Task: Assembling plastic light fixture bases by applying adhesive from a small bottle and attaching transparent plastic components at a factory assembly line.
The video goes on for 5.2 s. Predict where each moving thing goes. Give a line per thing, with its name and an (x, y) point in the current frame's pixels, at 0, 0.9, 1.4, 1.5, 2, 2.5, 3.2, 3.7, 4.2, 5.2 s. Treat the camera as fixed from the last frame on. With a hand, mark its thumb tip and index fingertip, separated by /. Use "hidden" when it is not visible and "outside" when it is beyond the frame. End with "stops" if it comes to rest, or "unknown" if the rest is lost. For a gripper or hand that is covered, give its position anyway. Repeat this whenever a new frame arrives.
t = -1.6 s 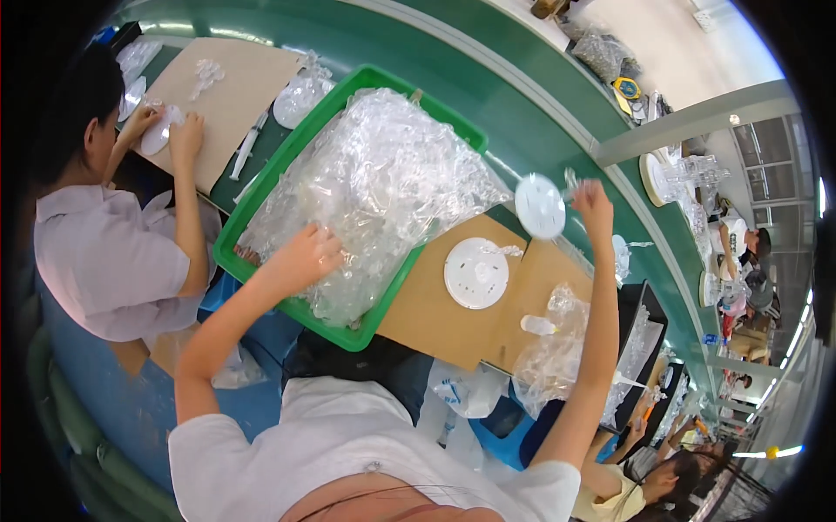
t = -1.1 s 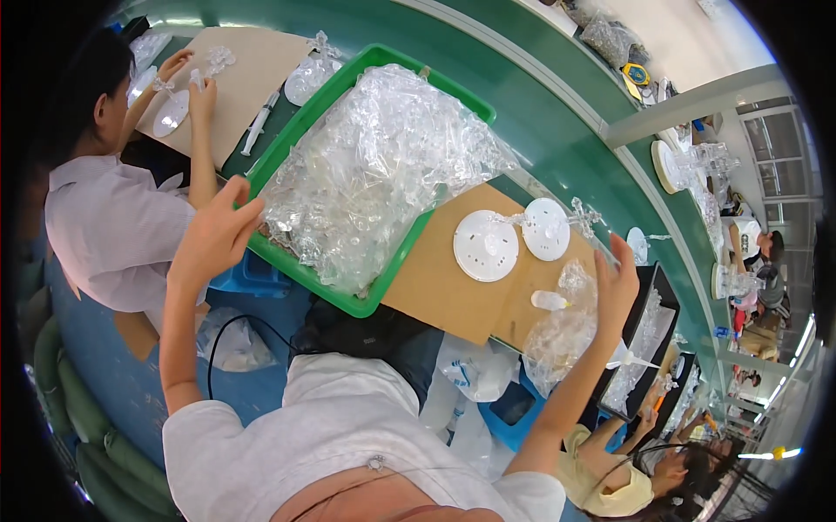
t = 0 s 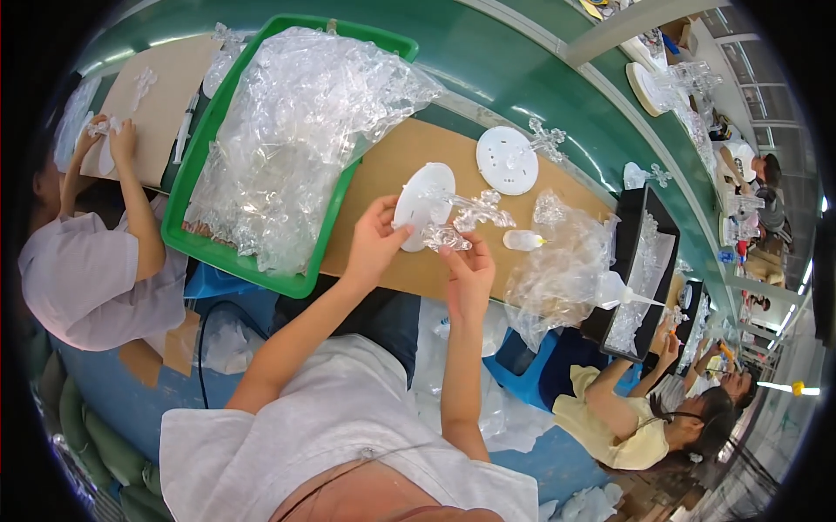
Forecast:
white round base with clear cross: (423, 206) (443, 227) (444, 229) (446, 231) (429, 215) stops
small clear plastic bag of parts: (562, 268) (562, 268) (562, 268) (562, 268) (562, 268) (562, 268) (560, 263) (554, 289) (559, 282) (551, 280)
clear plastic figurine: (445, 238) (454, 260) (456, 262) (458, 261) (420, 225) (412, 209) stops
small clear plastic piece: hidden hidden hidden hidden hidden hidden hidden hidden (559, 329) (413, 231)
left hand: (414, 224)/(407, 199) (418, 276)/(425, 242) (421, 272)/(428, 238) (422, 275)/(430, 245) (414, 242)/(415, 222) (376, 264)/(376, 239) (384, 282)/(391, 268) (510, 345)/(536, 317) (528, 296)/(551, 276) (389, 260)/(403, 240)
right hand: (445, 247)/(458, 225) (445, 280)/(469, 256) (447, 279)/(477, 253) (447, 280)/(475, 255) (423, 240)/(437, 218) (506, 283)/(520, 264) (558, 259)/(568, 251) (573, 306)/(572, 305) (566, 331)/(565, 329) (435, 245)/(423, 235)

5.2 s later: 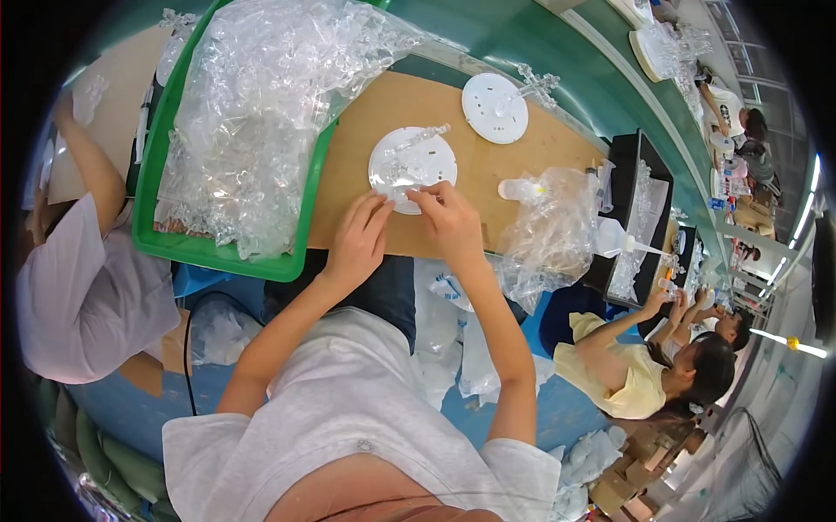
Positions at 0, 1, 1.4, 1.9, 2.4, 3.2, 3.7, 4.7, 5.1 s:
small glue bottle with yellow tip: (519, 189) (479, 225) (419, 252) (408, 250) (396, 251) (385, 232) hidden hidden (398, 236)
left hand: (379, 224)/(392, 202) (380, 218)/(399, 192) (379, 216)/(403, 191) (378, 218)/(402, 191) (376, 218)/(405, 190) (363, 209)/(383, 170) (389, 213)/(417, 168) (397, 208)/(413, 167) (393, 203)/(413, 166)
right hand: (426, 203)/(413, 194) (467, 229)/(492, 222) (409, 257)/(425, 249) (400, 253)/(416, 248) (388, 255)/(404, 249) (372, 238)/(388, 235) (371, 239)/(389, 233) stops

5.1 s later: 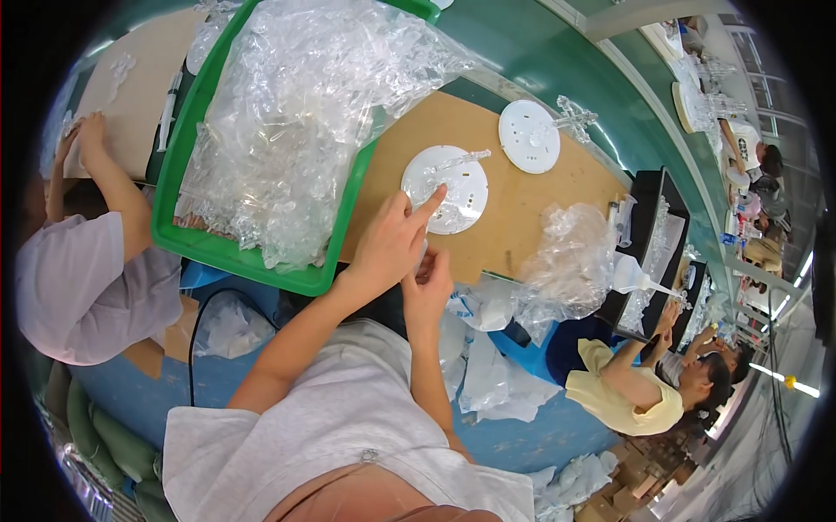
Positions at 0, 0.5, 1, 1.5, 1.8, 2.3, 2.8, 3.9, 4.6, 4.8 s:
white round base with clear cross: (444, 189) (444, 189) (444, 189) (603, 72) (596, 113) (619, 123) stops
white round base with clear cross: hidden outside outside outside outside (526, 12) (418, 142) (432, 147) (434, 139) (443, 151)
small glue bottle with yellow tip: (423, 257) (531, 197) stops
clear plastic figurine: (430, 183) (430, 183) (430, 183) (600, 77) (596, 116) hidden hidden hidden hidden hidden
clear plastic figurine: hidden hidden hidden hidden hidden hidden hidden (232, 264) (497, 233) (485, 228)
left hand: (422, 224)/(446, 189) (433, 226)/(447, 188) (364, 235)/(383, 209) (243, 227)/(242, 207) (250, 218)/(246, 185) (262, 207)/(258, 172) (319, 187)/(325, 155) (252, 288)/(243, 276) (411, 147)/(402, 110) (414, 159)/(401, 118)
right hand: (401, 257)/(420, 252) (520, 202)/(546, 198) (492, 185)/(497, 148) (667, 88)/(667, 85) (631, 100)/(644, 106) (571, 25)/(575, 22) (475, 132)/(491, 112) (430, 263)/(433, 236) (502, 241)/(501, 222) (483, 234)/(483, 218)

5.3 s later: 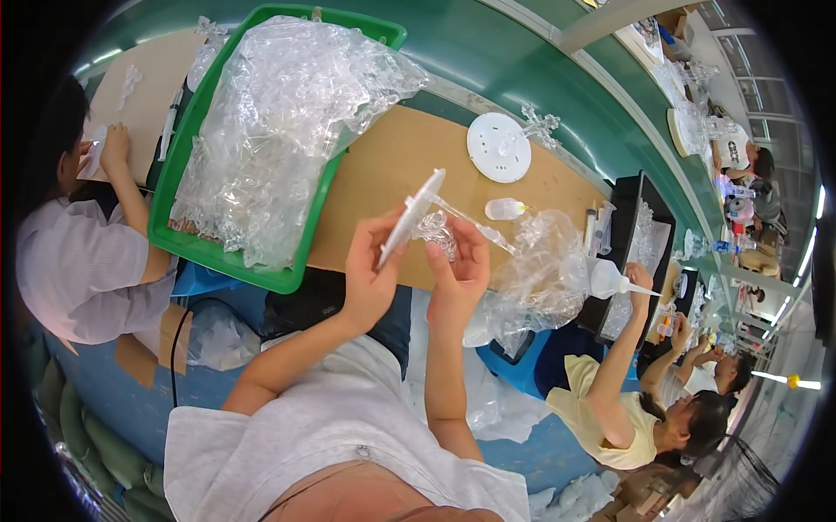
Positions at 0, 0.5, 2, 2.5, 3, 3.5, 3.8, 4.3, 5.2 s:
small clear plastic bag of parts: (542, 271) (542, 271) (542, 271) (544, 247) (548, 259) (566, 222) (559, 231) (554, 216) (554, 216)
clear plastic figurine: (435, 232) (429, 244) (393, 201) stops
small clear plastic piece: hidden hidden hidden hidden hidden hidden hidden (430, 247) (407, 222)
left hand: (401, 244)/(398, 217) (396, 265)/(388, 242) (361, 265)/(363, 226) (378, 262)/(378, 224) (513, 307)/(539, 275) (518, 275)/(541, 249) (503, 277)/(529, 254) (366, 276)/(377, 256) (377, 262)/(385, 225)
right hand: (429, 247)/(448, 223) (416, 255)/(439, 225) (449, 303)/(439, 281) (527, 223)/(543, 208) (528, 249)/(539, 236) (595, 201)/(601, 195) (589, 240)/(596, 236) (442, 258)/(447, 239) (479, 230)/(510, 220)

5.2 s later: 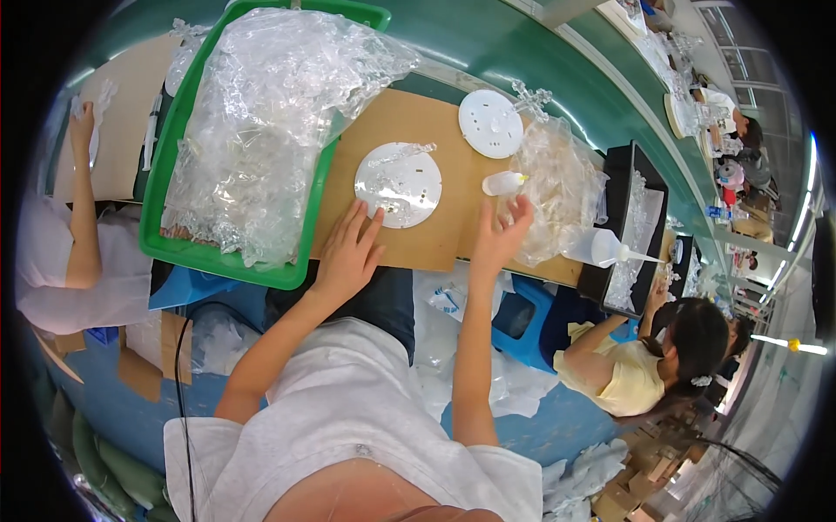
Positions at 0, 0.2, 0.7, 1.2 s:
small glue bottle with yellow tip: (502, 183) (507, 183) (425, 265) (403, 268)
left hand: (379, 248)/(384, 210) (397, 254)/(399, 215) (390, 249)/(406, 217) (388, 247)/(406, 216)
right hand: (479, 208)/(509, 197) (490, 185)/(519, 180) (411, 266)/(432, 258) (389, 269)/(408, 261)

